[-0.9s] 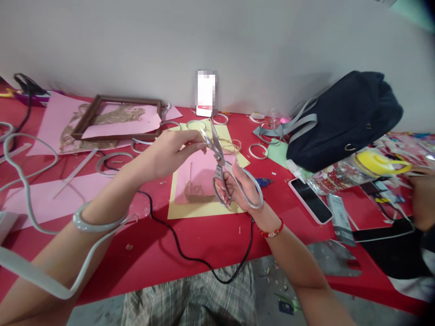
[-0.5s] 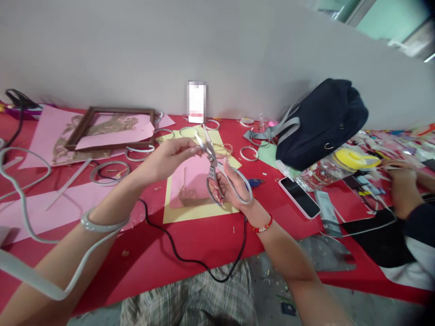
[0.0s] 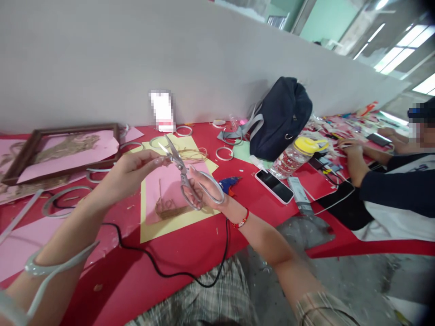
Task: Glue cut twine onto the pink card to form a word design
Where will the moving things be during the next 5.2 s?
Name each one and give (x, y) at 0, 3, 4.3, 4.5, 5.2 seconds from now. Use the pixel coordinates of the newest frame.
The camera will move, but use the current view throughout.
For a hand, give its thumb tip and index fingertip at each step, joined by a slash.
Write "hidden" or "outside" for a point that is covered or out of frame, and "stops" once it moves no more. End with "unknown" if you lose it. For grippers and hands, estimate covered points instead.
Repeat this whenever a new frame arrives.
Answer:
silver scissors: (186, 174) (224, 153) stops
blue hot glue gun: (228, 185) (224, 196) (183, 198) stops
left hand: (165, 160)/(168, 165) (98, 120)/(119, 139) (144, 192)/(147, 193) stops
right hand: (185, 163)/(191, 194) (224, 203)/(232, 193) (189, 199)/(192, 208) (188, 200)/(194, 208) (186, 203)/(194, 210)

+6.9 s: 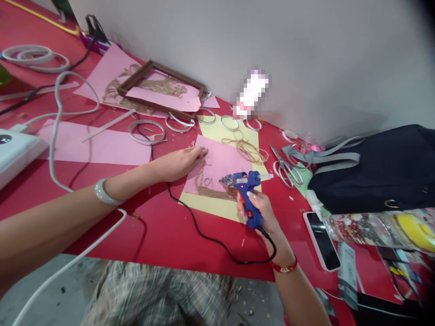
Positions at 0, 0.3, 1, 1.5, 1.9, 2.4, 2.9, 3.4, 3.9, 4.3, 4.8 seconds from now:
blue hot glue gun: (245, 188) (244, 187) (265, 193) (277, 196) (276, 200) stops
short piece of twine: hidden hidden hidden hidden (218, 167) (221, 180) (223, 182) (216, 178) (216, 182) stops
left hand: (203, 161)/(202, 162) (203, 161)/(202, 162) (200, 160)/(199, 161) (210, 163)/(206, 164) (222, 169)/(217, 160) (225, 183)/(214, 173) (228, 186)/(216, 176) (213, 180)/(208, 178) (210, 189)/(209, 188) (207, 197)/(215, 192) (207, 203)/(217, 191)

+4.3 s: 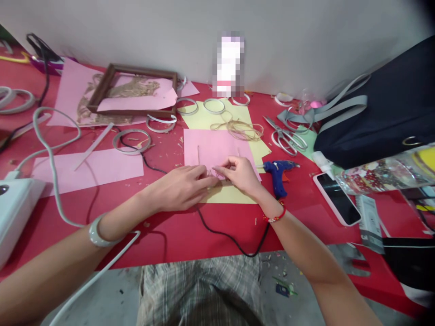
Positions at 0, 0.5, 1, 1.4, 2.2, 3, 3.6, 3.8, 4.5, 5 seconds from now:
left hand: (208, 189)/(215, 182) (210, 195)/(218, 180) (209, 193)/(218, 178) (210, 193)/(218, 178) (203, 170)/(207, 158) (193, 160)/(194, 144) (194, 162)/(194, 144) (193, 162)/(195, 145) (195, 162)/(193, 144) (202, 151)/(205, 145)
right hand: (210, 166)/(219, 172) (211, 167)/(218, 172) (212, 168)/(217, 168) (211, 165)/(223, 166) (218, 154)/(230, 159) (218, 170)/(229, 166) (217, 176)/(230, 171) (216, 177)/(230, 172) (221, 159)/(233, 164) (285, 138)/(289, 138)

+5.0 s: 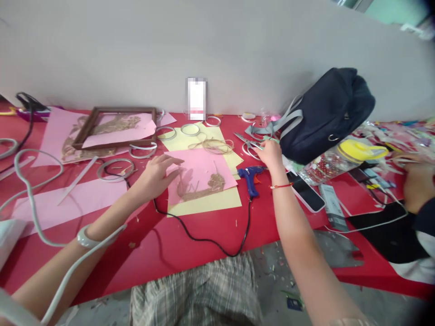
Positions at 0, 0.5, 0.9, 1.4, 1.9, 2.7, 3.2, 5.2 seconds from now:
silver scissors: (251, 146) (262, 137) (240, 185) (229, 194) (227, 192) (253, 143) (251, 148) (251, 148)
pink card with twine lettering: (200, 176) (200, 176) (200, 176) (200, 176) (200, 176) (201, 176) (184, 160) (207, 102)
short piece of twine: (196, 187) (196, 187) (196, 187) (196, 187) (196, 187) (196, 187) (178, 178) (198, 123)
left hand: (181, 169)/(184, 165) (204, 176)/(196, 177) (202, 182)/(197, 179) (202, 179)/(195, 173) (200, 172)/(196, 171) (182, 169)/(172, 150) (155, 135)/(148, 141) (148, 107)/(145, 112)
right hand: (253, 148)/(256, 148) (258, 144)/(264, 143) (246, 195)/(256, 189) (237, 201)/(243, 196) (235, 199)/(239, 195) (250, 146)/(255, 149) (213, 154)/(217, 148) (236, 104)/(241, 124)

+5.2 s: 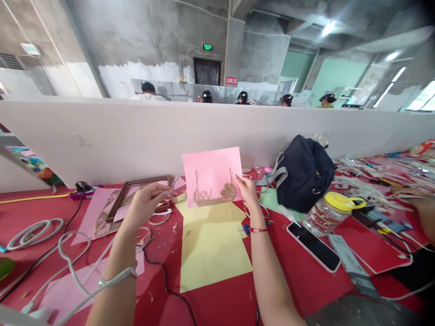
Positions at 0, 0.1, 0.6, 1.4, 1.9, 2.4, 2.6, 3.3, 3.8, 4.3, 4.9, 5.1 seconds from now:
silver scissors: (254, 204) (254, 204) (254, 204) (254, 204) (254, 204) (254, 204) (254, 204) (254, 204) (254, 204) (246, 197) (249, 200) (251, 196)
pink card with twine lettering: (213, 177) (214, 180) (213, 237) (215, 246) stops
loose bundle of jute twine: (221, 206) (221, 206) (221, 206) (221, 206) (196, 185) (199, 189) (199, 189) (204, 196) (200, 194) stops
short piece of twine: (209, 194) (209, 197) (205, 252) (210, 264) stops
thin white tape ring: (179, 197) (179, 197) (179, 197) (181, 196) (181, 215) (178, 239) stops
left hand: (175, 191)/(171, 191) (171, 192)/(166, 191) (169, 201)/(169, 204) (185, 199)/(186, 197) (190, 185)/(190, 191) (192, 190)/(194, 190) (194, 189)/(194, 188) (194, 196)/(193, 200) (186, 183)/(188, 188) (185, 189)/(189, 184) (219, 203)/(216, 204) (217, 181)/(214, 183)
right hand: (234, 175)/(241, 186) (234, 178)/(243, 189) (229, 229)/(239, 236) (237, 230)/(244, 241) (215, 210)/(213, 198) (204, 195)/(205, 200) (207, 191)/(206, 199) (228, 174)/(226, 178) (228, 185)/(228, 179) (245, 199)/(245, 200) (252, 210)/(255, 207) (250, 200)/(254, 204)

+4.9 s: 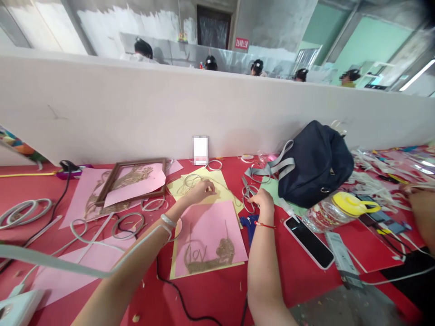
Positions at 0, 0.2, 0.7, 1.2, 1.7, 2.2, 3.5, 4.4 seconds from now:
silver scissors: (248, 191) (251, 187) (230, 169) (221, 172) (222, 173) (223, 177) (236, 207) (227, 223)
left hand: (216, 192)/(213, 193) (215, 171)/(212, 172) (203, 142)/(203, 143) (213, 149)/(213, 150) stops
right hand: (249, 201)/(253, 197) (249, 191)/(253, 195) (223, 176)/(233, 175) (212, 177)/(223, 177) (214, 177)/(227, 180) (213, 177)/(227, 187) (239, 213)/(245, 214) (226, 226)/(236, 222)

